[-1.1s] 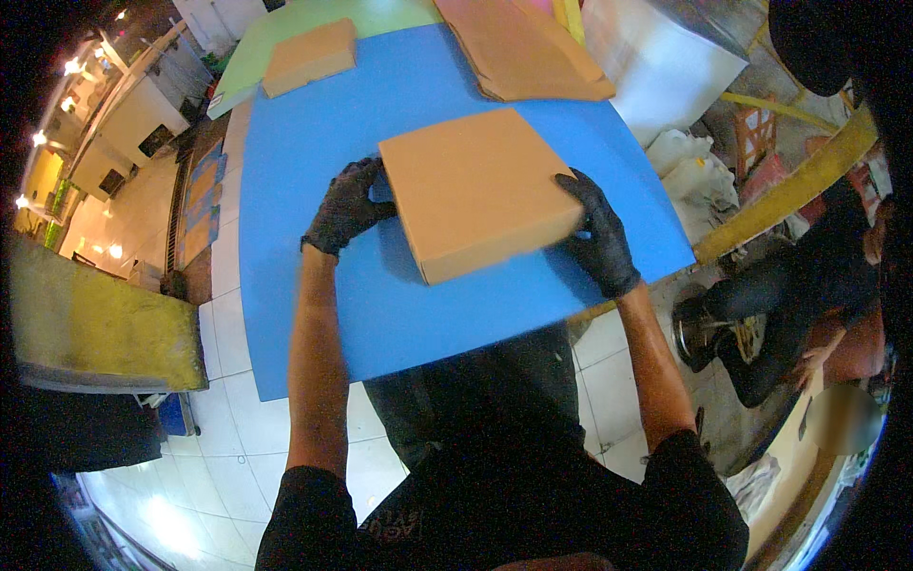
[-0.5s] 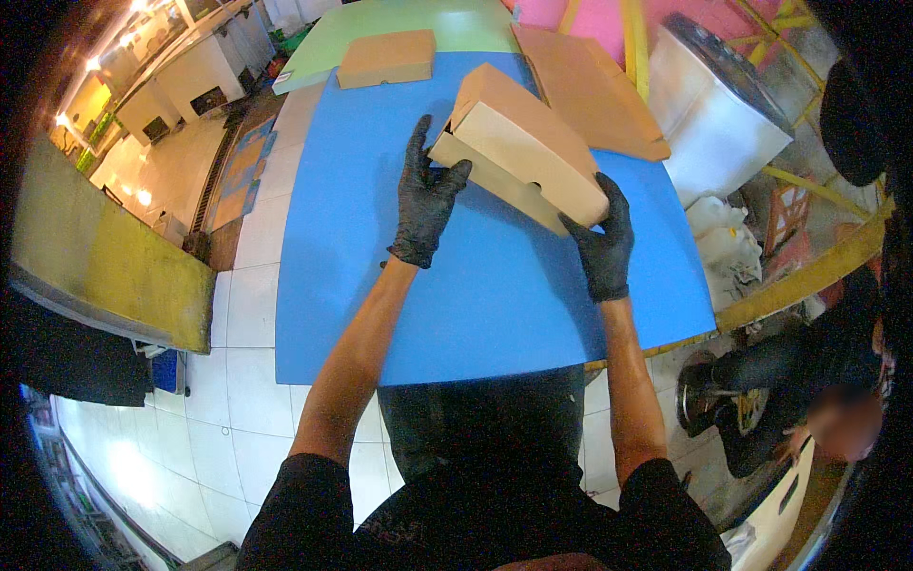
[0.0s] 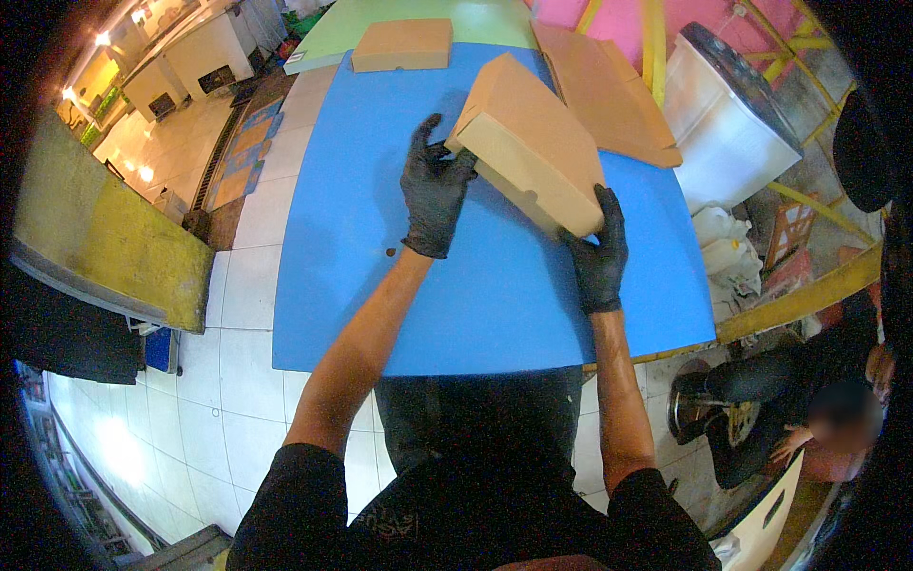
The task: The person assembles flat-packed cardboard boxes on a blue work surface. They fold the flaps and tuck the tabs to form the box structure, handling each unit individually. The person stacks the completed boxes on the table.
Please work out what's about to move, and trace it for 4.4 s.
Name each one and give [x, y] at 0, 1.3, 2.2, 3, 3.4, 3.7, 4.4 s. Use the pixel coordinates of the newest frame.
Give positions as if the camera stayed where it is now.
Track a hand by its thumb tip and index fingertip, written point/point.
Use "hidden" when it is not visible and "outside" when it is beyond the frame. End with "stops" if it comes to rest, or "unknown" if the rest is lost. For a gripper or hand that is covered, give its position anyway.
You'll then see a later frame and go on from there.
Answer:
assembled brown cardboard box: [528, 144] [499, 125] [404, 14] [402, 33] stops
left hand: [474, 153]/[454, 126] [451, 145]/[462, 137] [434, 147]/[454, 139] [433, 143]/[455, 140] [437, 145]/[456, 140] [438, 149]/[458, 142] [424, 148]/[445, 143]
right hand: [563, 230]/[600, 190] [578, 192]/[583, 143] [473, 24]/[475, 18] [460, 39]/[463, 27] [458, 32]/[480, 25] [482, 49]/[503, 35] [587, 144]/[588, 133]

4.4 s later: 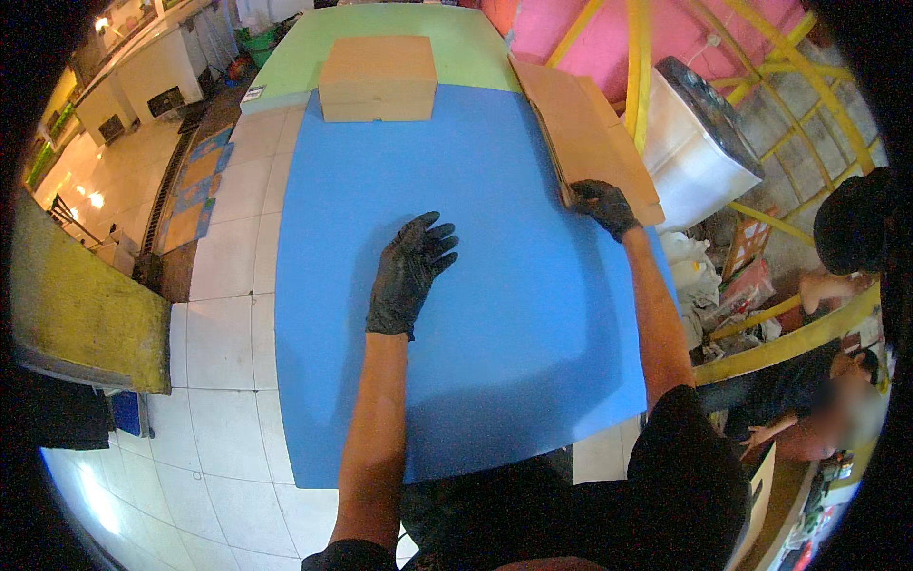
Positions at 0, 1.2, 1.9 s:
flat brown cardboard box blank: [588, 138] [612, 105] [556, 289]
left hand: [418, 228]/[437, 217] [418, 225]/[439, 215] [312, 211]/[354, 197]
right hand: [574, 202]/[573, 189] [648, 115]/[655, 104] [658, 421]/[665, 398]

